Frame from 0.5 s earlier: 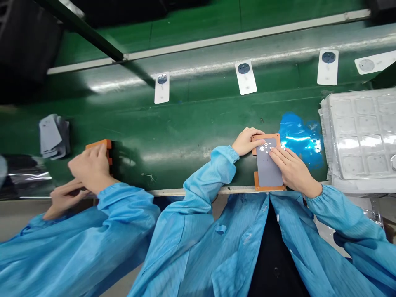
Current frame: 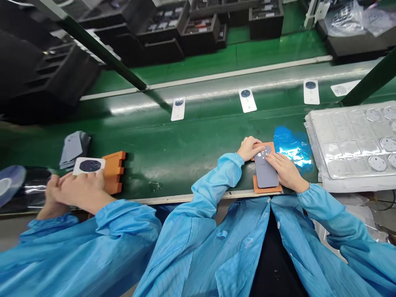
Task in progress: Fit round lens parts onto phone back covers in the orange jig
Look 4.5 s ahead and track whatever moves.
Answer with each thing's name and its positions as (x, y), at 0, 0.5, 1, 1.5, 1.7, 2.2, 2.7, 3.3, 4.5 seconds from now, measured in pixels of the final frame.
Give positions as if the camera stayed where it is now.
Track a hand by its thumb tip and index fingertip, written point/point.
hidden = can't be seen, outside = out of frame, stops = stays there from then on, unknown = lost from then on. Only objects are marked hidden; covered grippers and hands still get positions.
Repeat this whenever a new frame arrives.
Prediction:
white phone back cover with grey inside: (265, 167) (278, 159) (300, 157) (304, 166) (257, 133) (213, 84) (213, 85) (251, 107) (273, 109)
white phone back cover with grey inside: (311, 92) (311, 92) (311, 92) (311, 92) (311, 92) (323, 89) (290, 91) (249, 132) (249, 132)
left hand: (264, 146)/(261, 145) (274, 164)/(273, 162) (277, 167)/(275, 162) (289, 182)/(281, 178) (256, 139)/(250, 139) (209, 84)/(206, 87) (205, 86)/(205, 89) (258, 109)/(257, 108) (267, 110)/(266, 112)
right hand: (273, 168)/(264, 160) (289, 158)/(288, 156) (296, 159)/(286, 159) (304, 168)/(285, 170) (279, 153)/(275, 146) (315, 94)/(326, 91) (290, 96)/(294, 101) (286, 104)/(283, 91) (281, 115)/(273, 109)

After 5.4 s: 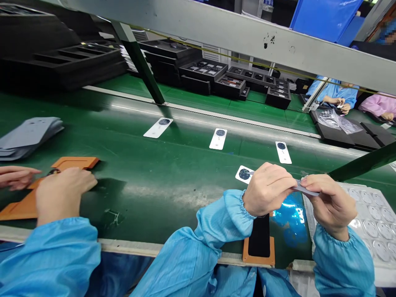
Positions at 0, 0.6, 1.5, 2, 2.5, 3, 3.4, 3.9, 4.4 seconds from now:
white phone back cover with grey inside: (302, 188) (299, 187) (300, 198) (302, 197) (265, 251) (267, 250) (268, 251) (277, 257) (330, 246)
left hand: (297, 187)/(296, 187) (297, 188)/(295, 189) (294, 194)/(293, 199) (297, 195)/(294, 195) (273, 249)/(268, 242) (270, 248)/(266, 236) (269, 247)/(270, 238) (279, 254)/(276, 248) (310, 238)/(301, 237)
right hand: (305, 190)/(306, 191) (299, 194)/(302, 192) (297, 202)/(297, 200) (296, 201)/(300, 199) (275, 246)/(279, 248) (273, 247)/(279, 251) (273, 246)/(281, 251) (282, 249)/(284, 252) (305, 244)/(310, 241)

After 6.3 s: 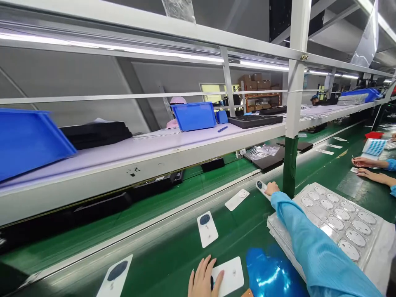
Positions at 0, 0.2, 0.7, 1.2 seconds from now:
white phone back cover with grey inside: (264, 189) (243, 215) (200, 262) outside
left hand: (219, 271)/(217, 261) (222, 268)/(208, 249) (219, 277)/(216, 281) (151, 293)/(143, 278)
right hand: (258, 188)/(262, 183) (249, 219)/(252, 217) (334, 237)/(330, 232) (344, 241)/(350, 242)

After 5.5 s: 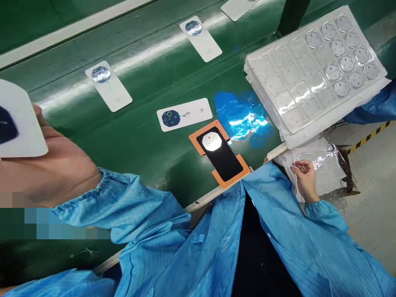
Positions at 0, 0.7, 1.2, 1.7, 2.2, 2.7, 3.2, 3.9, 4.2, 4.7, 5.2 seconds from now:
white phone back cover with grey inside: hidden hidden (136, 69) (10, 57) hidden outside (99, 75) (128, 90) (147, 98) (159, 85) (98, 86)
white phone back cover with grey inside: (201, 38) (201, 38) (201, 38) (212, 23) (198, 17) (176, 113) stops
right hand: (291, 169)/(301, 165) (283, 153)/(291, 153) (277, 173)/(281, 178) (221, 65)/(228, 57) (210, 34)/(223, 36) (191, 94)/(198, 92) (137, 77)/(136, 77) (150, 75)/(147, 81) (157, 74)/(158, 85) (190, 79)/(194, 88) (253, 114)/(255, 118)

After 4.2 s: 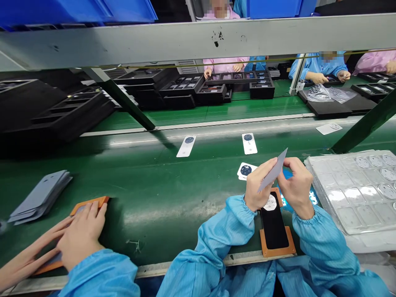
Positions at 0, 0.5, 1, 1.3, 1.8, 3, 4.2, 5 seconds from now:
white phone back cover with grey inside: (273, 171) (272, 164) (250, 158) (276, 216) (276, 214) (275, 219) (300, 211) (309, 131)
white phone back cover with grey inside: (249, 144) (249, 144) (249, 144) (249, 144) (249, 144) (249, 144) (249, 144) (274, 138)
left hand: (275, 175)/(279, 160) (272, 168)/(277, 163) (255, 163)/(257, 161) (268, 216)/(277, 205) (266, 215)/(273, 208) (266, 223)/(268, 214) (296, 217)/(293, 215) (254, 173)/(254, 176)
right hand: (281, 164)/(278, 167) (285, 166)/(286, 170) (304, 192)/(304, 196) (299, 210)/(289, 200) (290, 214)/(278, 211) (285, 225)/(272, 206) (307, 212)/(296, 205) (274, 150)/(285, 142)

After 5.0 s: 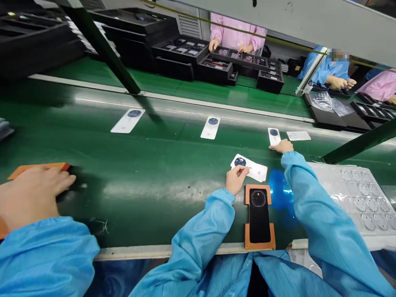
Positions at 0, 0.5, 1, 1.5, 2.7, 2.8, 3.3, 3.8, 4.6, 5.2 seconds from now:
white phone back cover with grey inside: (274, 137) (265, 169) (251, 178) (245, 185) (229, 188) (230, 190) (261, 199) (271, 203) (245, 185) (276, 214)
round white lens part: hidden hidden (359, 204) (359, 203) (258, 198) (258, 198) (264, 201) (264, 201) (264, 201) hidden
left hand: (249, 168)/(248, 172) (254, 177)/(256, 167) (249, 184)/(244, 174) (250, 194)/(242, 179) (238, 191)/(232, 190) (240, 190)/(233, 190) (253, 195)/(255, 198) (257, 205)/(261, 194) (239, 186)/(237, 178) (257, 216)/(263, 207)
right hand: (270, 149)/(282, 144) (276, 170)/(274, 176) (359, 205)/(356, 202) (357, 201)/(364, 202) (258, 206)/(255, 201) (258, 206)/(256, 202) (264, 200)/(263, 197) (270, 197)/(265, 196) (290, 191)/(291, 194) (281, 213)/(273, 206)

